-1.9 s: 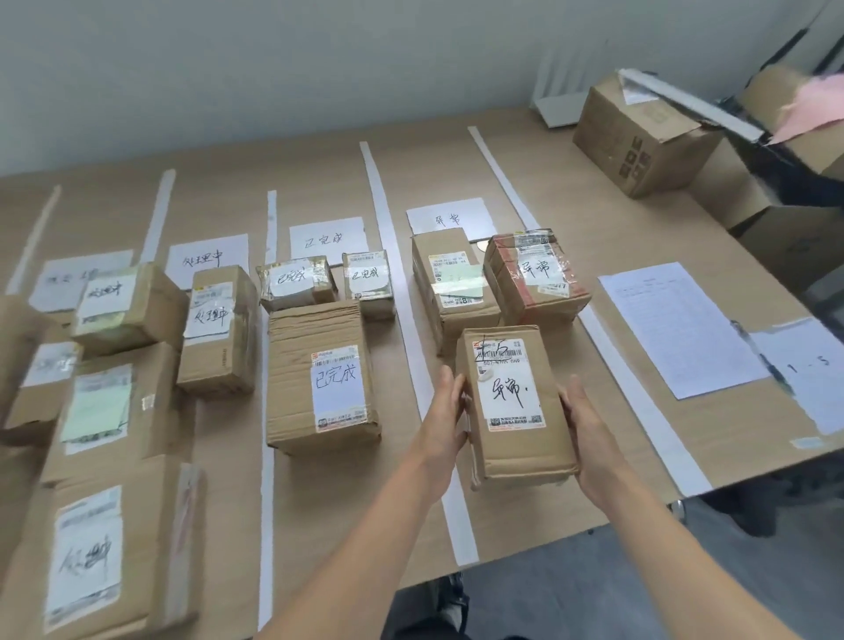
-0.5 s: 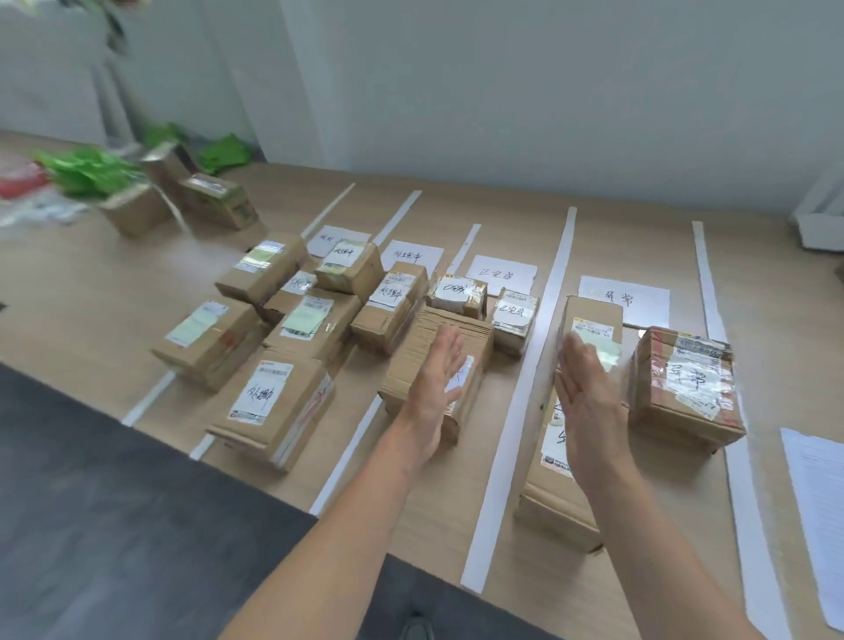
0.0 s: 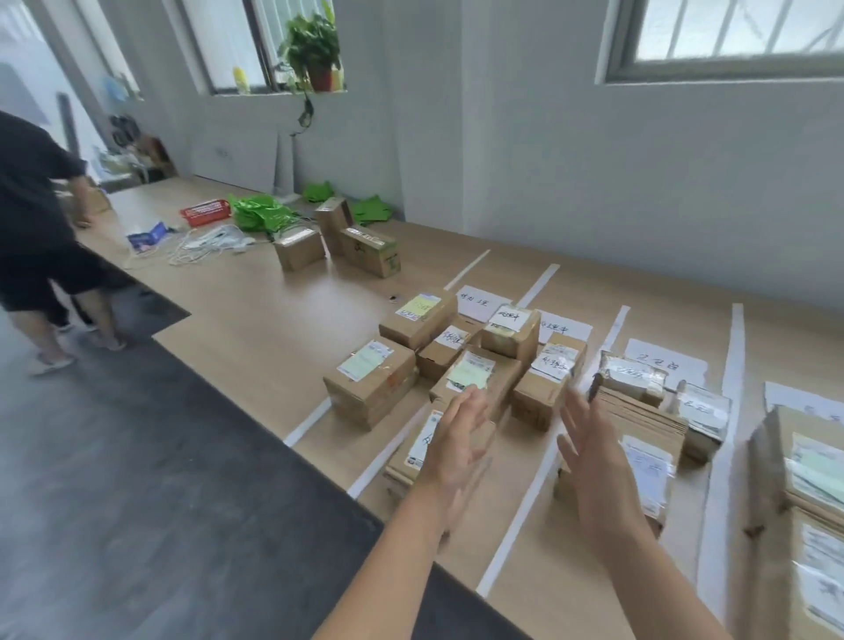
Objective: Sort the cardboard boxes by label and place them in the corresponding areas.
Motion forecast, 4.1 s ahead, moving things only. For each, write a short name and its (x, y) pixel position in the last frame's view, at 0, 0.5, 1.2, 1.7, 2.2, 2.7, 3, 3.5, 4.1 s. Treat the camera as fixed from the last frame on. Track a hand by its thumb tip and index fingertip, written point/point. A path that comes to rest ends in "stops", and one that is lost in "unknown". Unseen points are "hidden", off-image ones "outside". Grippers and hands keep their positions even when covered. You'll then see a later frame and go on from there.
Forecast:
small cardboard box with shiny tape: (299, 247) (299, 247) (299, 247) (299, 247) (299, 247) (299, 247) (299, 247) (298, 247) (274, 241)
left hand: (486, 385)/(486, 382) (291, 369)/(307, 364) (230, 302)/(241, 303) (205, 277)/(215, 278) (204, 246)/(212, 248) (236, 224)/(244, 230) (262, 228)/(266, 232) (281, 221)/(293, 239) (250, 220)/(266, 230)
right hand: (594, 397)/(564, 372) (332, 353)/(344, 341) (260, 276)/(280, 278) (235, 266)/(244, 263) (228, 240)/(238, 240) (264, 230)/(274, 233) (283, 232)/(294, 238) (297, 229)/(300, 238) (269, 220)/(272, 220)

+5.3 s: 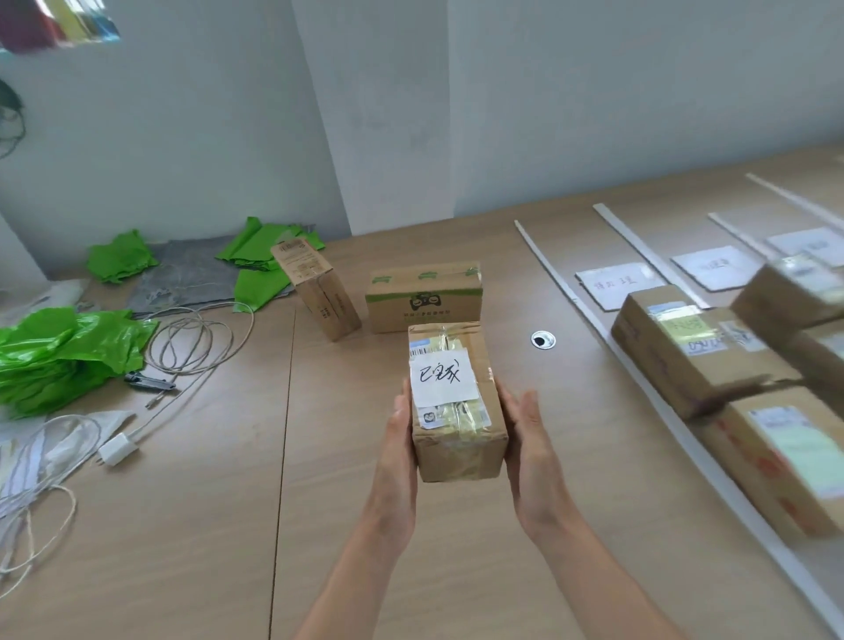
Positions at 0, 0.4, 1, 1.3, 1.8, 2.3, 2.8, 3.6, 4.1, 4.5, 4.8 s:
small cardboard box with shiny tape: (455, 401) (584, 438) outside outside outside outside outside outside outside stops
left hand: (404, 396)/(446, 377) (537, 422)/(588, 411) outside outside outside outside outside outside outside outside outside
right hand: (522, 392)/(473, 375) (700, 469)/(625, 421) outside outside outside outside outside outside outside outside outside

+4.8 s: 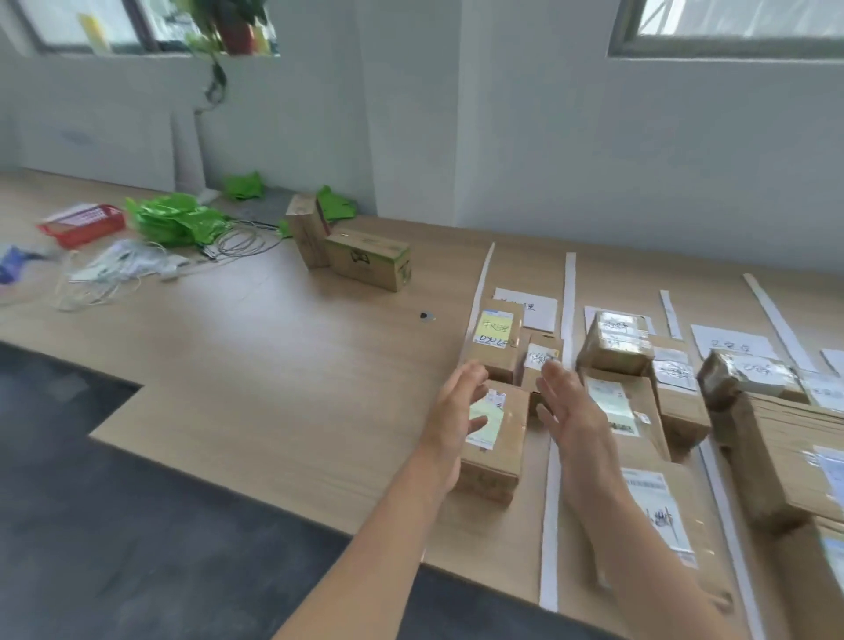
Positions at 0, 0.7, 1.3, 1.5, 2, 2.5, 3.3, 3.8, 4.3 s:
long cardboard box with green stripe and cat logo: (369, 259) (369, 259) (369, 259) (369, 259) (369, 259) (367, 258) (352, 264) (362, 274) (360, 290)
left hand: (485, 364)/(494, 364) (322, 295)/(336, 298) (304, 235)/(307, 237) (301, 227)/(307, 230) (329, 222)/(328, 229) (329, 222)/(334, 237) (282, 226)/(301, 237) (275, 238)/(301, 248) (269, 243)/(297, 245)
right hand: (555, 365)/(536, 357) (392, 291)/(388, 287) (377, 252)/(382, 252) (375, 244)/(381, 247) (393, 236)/(405, 244) (388, 230)/(397, 245) (390, 232)/(393, 249) (416, 258)/(400, 260) (419, 283)/(403, 276)

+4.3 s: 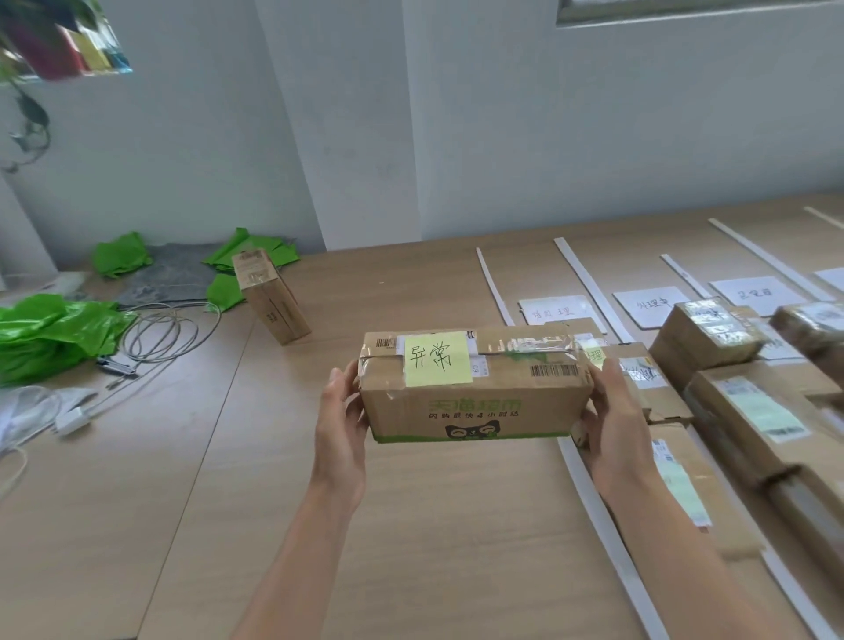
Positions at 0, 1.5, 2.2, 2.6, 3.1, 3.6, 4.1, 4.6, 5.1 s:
long cardboard box with green stripe and cat logo: (473, 384) outside outside outside outside outside outside outside outside
left hand: (338, 371)/(374, 355) outside outside outside outside outside outside outside outside
right hand: (605, 363)/(563, 357) outside unknown

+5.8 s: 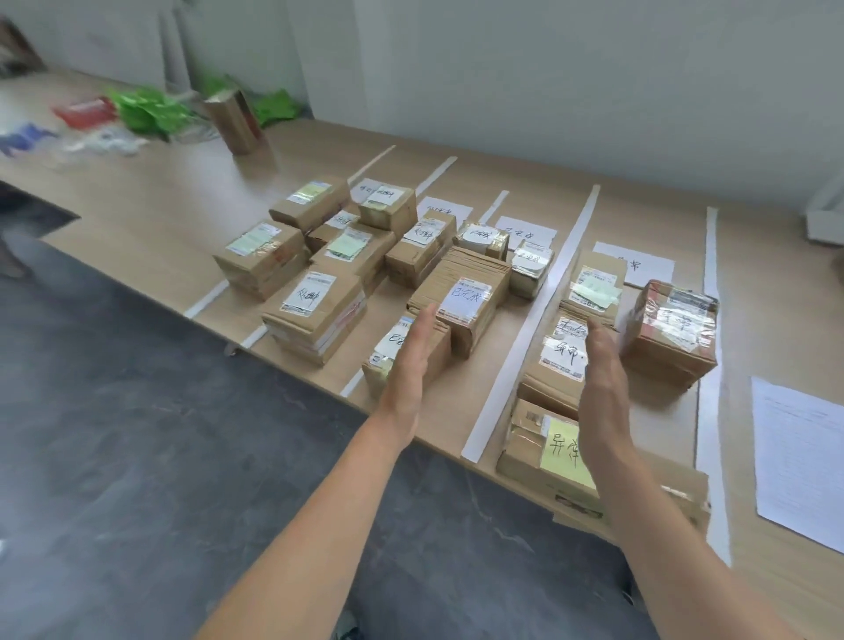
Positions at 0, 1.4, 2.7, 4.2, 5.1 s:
narrow cardboard box with red side and barcode: (235, 121) (235, 121) (235, 121) (233, 121) (209, 176)
left hand: (424, 314)/(439, 302) (54, 169)/(96, 183) (82, 104)/(92, 110) (195, 86)/(207, 96) (165, 137)/(176, 149)
right hand: (600, 330)/(595, 312) (156, 163)/(180, 161) (127, 102)/(153, 103) (220, 90)/(223, 104) (195, 137)/(187, 151)

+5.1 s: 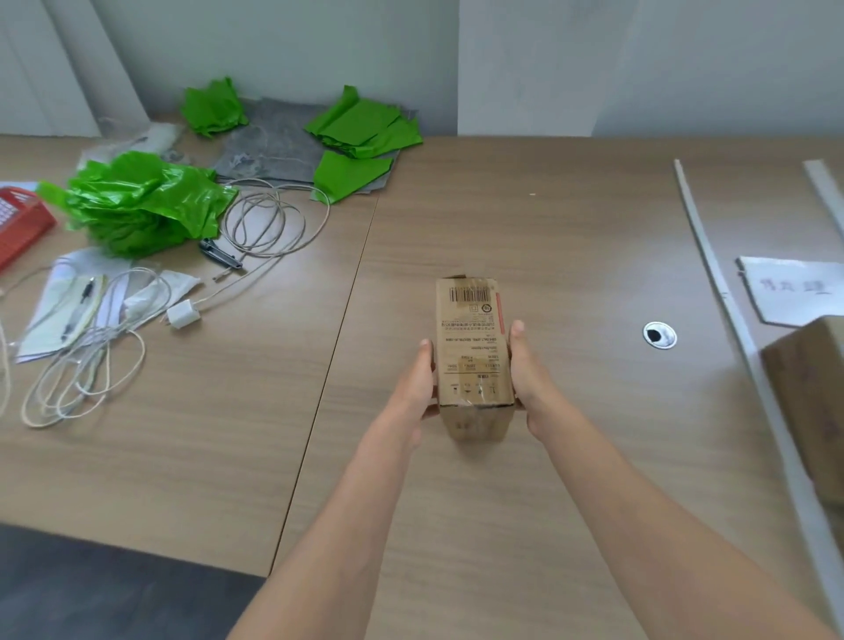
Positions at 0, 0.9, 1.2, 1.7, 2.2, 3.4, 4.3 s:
narrow cardboard box with red side and barcode: (472, 356) (511, 406) (519, 411) (516, 428) (553, 450) outside outside
left hand: (427, 339)/(465, 358) (462, 379)/(497, 389) (473, 389)/(510, 403) (482, 409)/(506, 409) (503, 462)/(567, 449) unknown
right hand: (519, 321)/(471, 345) (591, 372)/(536, 368) (602, 386)/(537, 383) (623, 407)/(547, 396) (677, 463)/(581, 429) unknown

